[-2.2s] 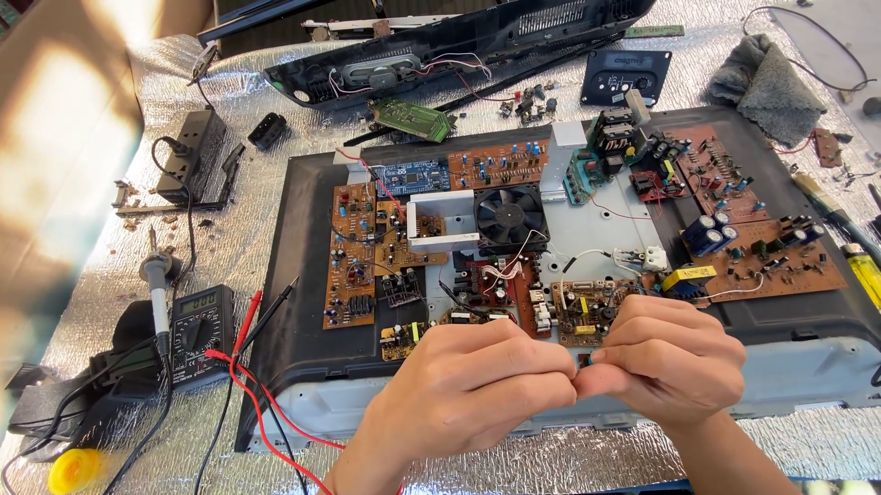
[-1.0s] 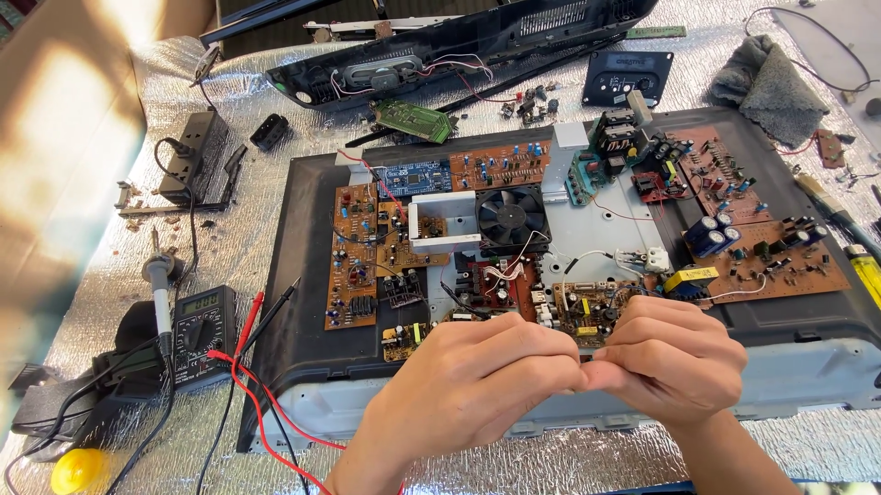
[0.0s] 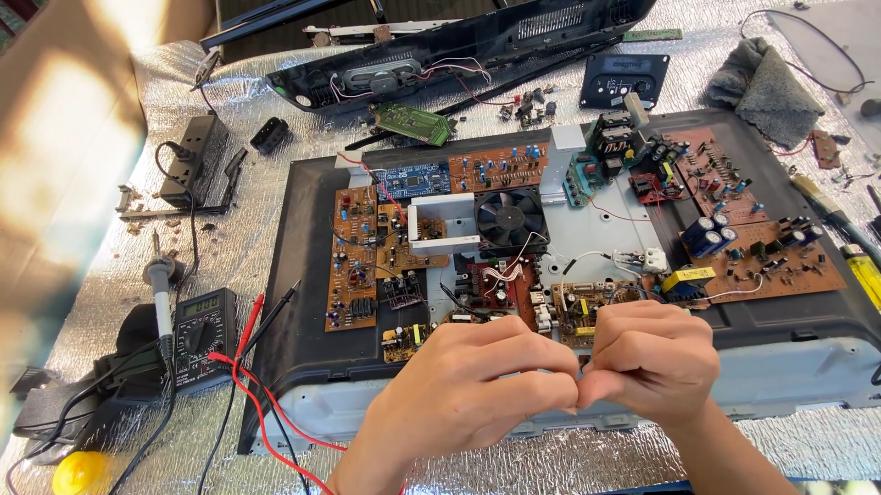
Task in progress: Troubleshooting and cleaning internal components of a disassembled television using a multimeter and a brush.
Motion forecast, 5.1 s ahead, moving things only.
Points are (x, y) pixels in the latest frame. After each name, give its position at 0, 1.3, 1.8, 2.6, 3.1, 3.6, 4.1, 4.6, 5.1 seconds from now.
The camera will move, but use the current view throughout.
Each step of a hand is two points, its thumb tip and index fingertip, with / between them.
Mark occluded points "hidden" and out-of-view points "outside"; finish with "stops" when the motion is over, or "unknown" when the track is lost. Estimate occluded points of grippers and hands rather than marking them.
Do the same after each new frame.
left hand: (564, 401)/(577, 395) (317, 207)/(309, 237) (307, 237)/(307, 210) (313, 234)/(324, 225) (330, 234)/(342, 230) (336, 238)/(337, 225) (336, 245)/(324, 217) (337, 246)/(335, 228) (340, 234)/(342, 222)
right hand: (573, 405)/(607, 382) (578, 323)/(581, 314) (393, 220)/(399, 212) (364, 206)/(350, 215) (367, 206)/(374, 215) (369, 204)/(366, 211) (354, 205)/(362, 214) (358, 209)/(360, 214) (364, 216)/(348, 198)

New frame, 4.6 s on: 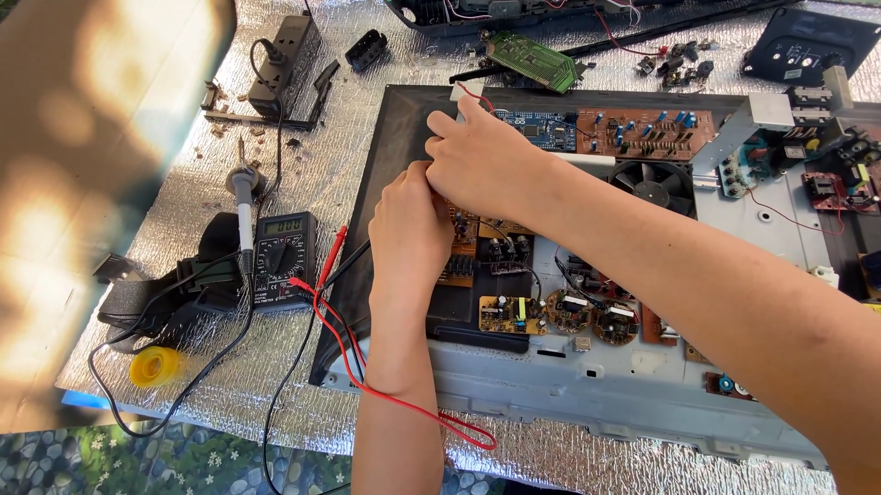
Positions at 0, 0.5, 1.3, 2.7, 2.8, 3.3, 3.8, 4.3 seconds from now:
left hand: (433, 201)/(432, 180) (443, 188)/(445, 175) (457, 190)/(458, 186) (455, 183)/(460, 192) (456, 182)/(460, 192) (431, 157)/(442, 162) (440, 210)/(422, 196) (442, 223)/(439, 225)
right hand: (460, 162)/(460, 169) (466, 171)/(452, 148) (501, 183)/(527, 201) (492, 193)/(514, 206) (498, 192)/(518, 206) (548, 164)/(542, 177) outside outside

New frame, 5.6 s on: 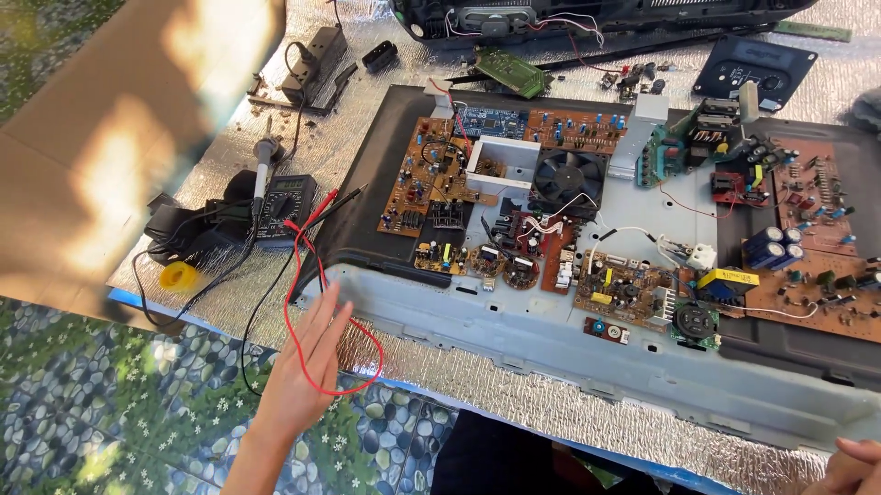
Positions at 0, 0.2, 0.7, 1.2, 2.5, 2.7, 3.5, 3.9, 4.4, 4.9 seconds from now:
red and black multimeter probes: (326, 209) (326, 209) (330, 201) (299, 142) (418, 166) (419, 169) (429, 114) (515, 115) (568, 123) (585, 142)
left hand: (330, 363)/(350, 317) (245, 369)/(252, 346) (322, 219)/(308, 217) (285, 152)/(300, 137) (392, 141)/(395, 141) (391, 143)/(395, 143) (408, 105)/(422, 104) (487, 104)/(503, 95) (534, 107)/(552, 101) (566, 109)/(580, 113)
right hand: (842, 470)/(847, 448) (839, 461)/(844, 439) outside/(844, 423) (879, 417)/(834, 418) stops

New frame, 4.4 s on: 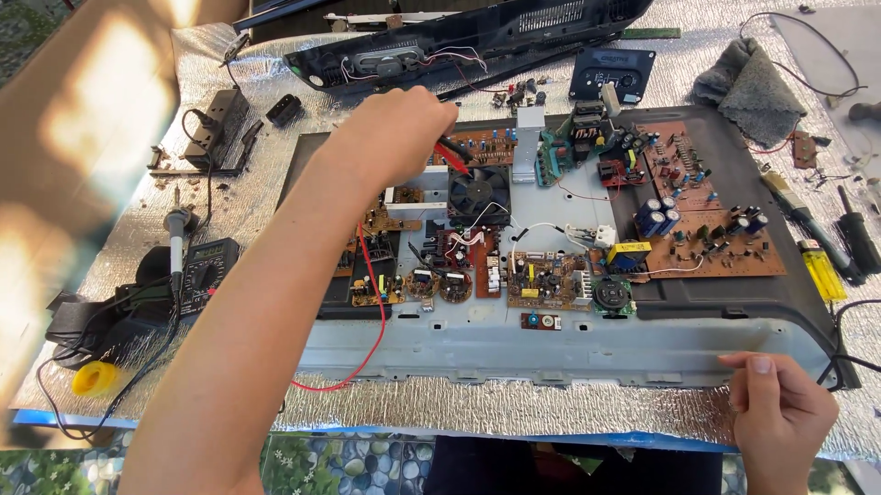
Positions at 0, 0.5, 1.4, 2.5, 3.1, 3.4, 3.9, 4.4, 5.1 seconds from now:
red and black multimeter probes: (449, 153) (469, 168) (467, 182) (473, 139) (462, 144) (465, 146) (335, 113) (91, 166) (231, 231)
left hand: (415, 144)/(430, 136) (447, 140)/(461, 141) (456, 143)/(466, 140) (452, 116)/(461, 111) (437, 125)/(450, 119) (446, 122)/(454, 116) (300, 107)/(310, 92) (63, 192)/(75, 172) (199, 220)/(194, 201)
right hand: (758, 357)/(725, 363) (761, 354)/(730, 361) (760, 360)/(729, 365) (758, 359)/(725, 364) (762, 359)/(730, 365) (762, 360)/(729, 367) (767, 365)/(737, 372) (780, 367)/(744, 375) (759, 374)/(723, 375)

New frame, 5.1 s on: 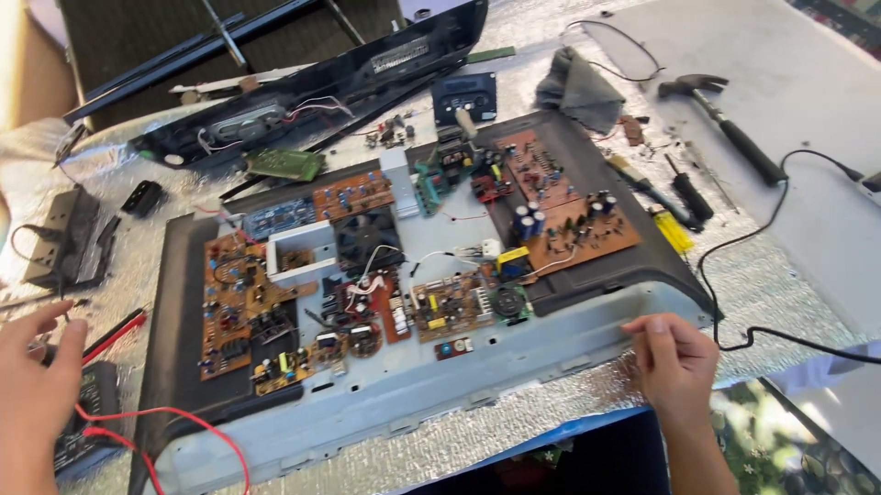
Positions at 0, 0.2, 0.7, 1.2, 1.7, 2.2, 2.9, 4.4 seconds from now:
paintbrush with dark handle: (647, 190) (647, 190) (647, 190) (647, 190) (647, 190) (651, 170) (699, 129) (709, 191)
left hand: (67, 330)/(56, 310) (156, 382)/(165, 365) (486, 395)/(486, 393) (724, 418)/(664, 406) (649, 426)/(658, 423) (628, 436)/(648, 429) (632, 423)/(645, 418) (633, 430)/(648, 420)
right hand: (647, 320)/(622, 330) (643, 313)/(618, 324) (661, 305)/(640, 315) (702, 304)/(693, 298) (670, 186)/(674, 178) (671, 183)/(675, 177) (740, 138)/(735, 131) (773, 143)/(739, 155)

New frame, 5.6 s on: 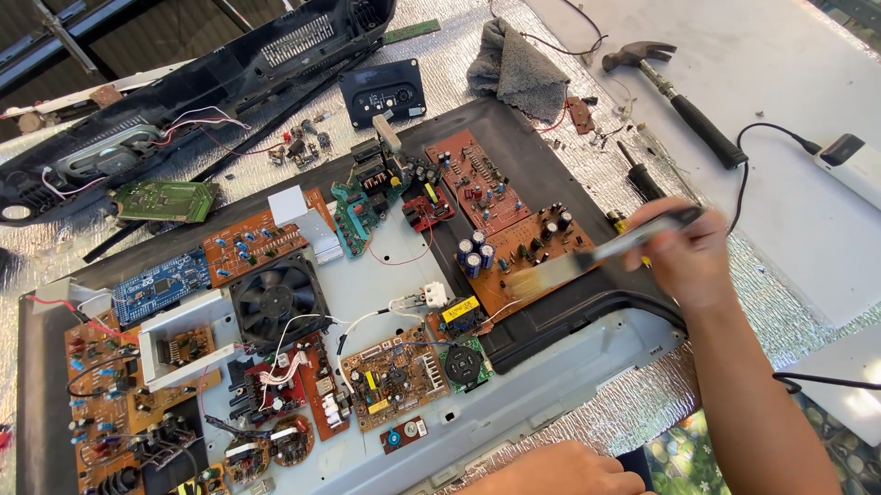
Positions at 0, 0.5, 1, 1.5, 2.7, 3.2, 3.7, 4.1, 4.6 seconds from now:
paintbrush with dark handle: (603, 252) (636, 178) (611, 204) stops
clear tester screwdriver: (661, 153) (661, 153) (661, 153) (661, 153) (649, 183) (643, 164) (632, 173) stops
right hand: (693, 222)/(663, 207) (639, 190)/(651, 183) (688, 167)/(687, 165) (683, 187)/(688, 182) (712, 161)/(708, 166) (684, 169)/(694, 193) (664, 176)/(672, 179) (705, 154)/(696, 164) (703, 154)/(717, 164)

